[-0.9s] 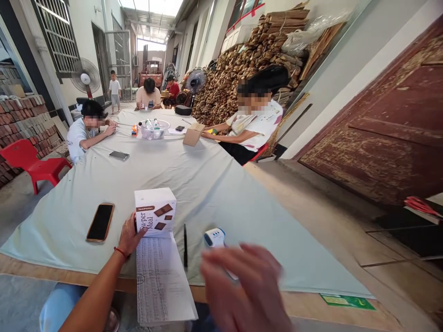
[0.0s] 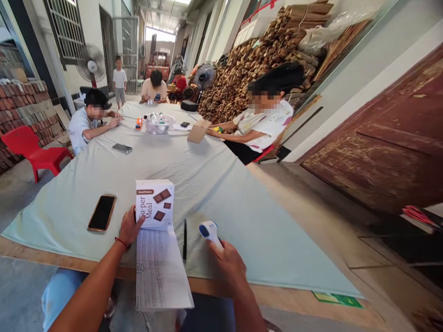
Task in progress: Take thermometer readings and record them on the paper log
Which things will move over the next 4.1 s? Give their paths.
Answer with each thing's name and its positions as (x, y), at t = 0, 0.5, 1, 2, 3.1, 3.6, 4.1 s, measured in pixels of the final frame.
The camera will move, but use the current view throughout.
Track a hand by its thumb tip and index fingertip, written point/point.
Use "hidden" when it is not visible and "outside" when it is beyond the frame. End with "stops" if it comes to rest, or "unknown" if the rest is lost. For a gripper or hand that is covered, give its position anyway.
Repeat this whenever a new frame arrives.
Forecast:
black pen: (185, 240) (185, 240) (185, 240) (185, 240) (188, 229) (196, 248) (200, 266)
white and blue infrared thermometer: (211, 235) (164, 223) (163, 223) (206, 238) (225, 247) stops
white Super Meal box: (154, 204) (155, 198) (156, 195) (158, 195) (157, 200) (161, 207) (165, 209)
left hand: (142, 216)/(139, 208) (143, 212)/(141, 207) (143, 209)/(142, 206) (145, 211)/(142, 207) (145, 215)/(141, 208) (146, 223)/(145, 211) (145, 233)/(137, 212)
right hand: (209, 240)/(211, 245) (160, 230)/(157, 230) (159, 230)/(156, 228) (199, 245)/(196, 237) (186, 233)/(185, 223) (190, 251)/(193, 240) (187, 251)/(182, 248)

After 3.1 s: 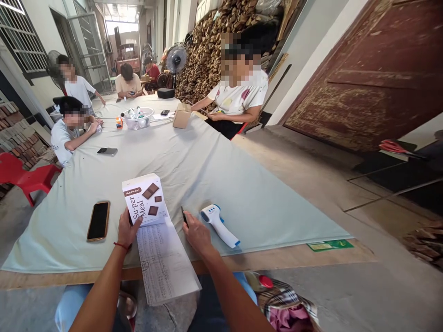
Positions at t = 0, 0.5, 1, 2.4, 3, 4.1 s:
black pen: (185, 219) (194, 236) (200, 253) (186, 249) stops
white Super Meal box: (145, 200) (150, 206) (153, 207) stops
left hand: (140, 217)/(136, 210) (143, 223)/(140, 212) (145, 233)/(133, 215) (159, 262)/(162, 249) stops
right hand: (185, 223)/(182, 214) (190, 240)/(191, 229) (185, 242)/(182, 239) (169, 248)/(170, 250) stops

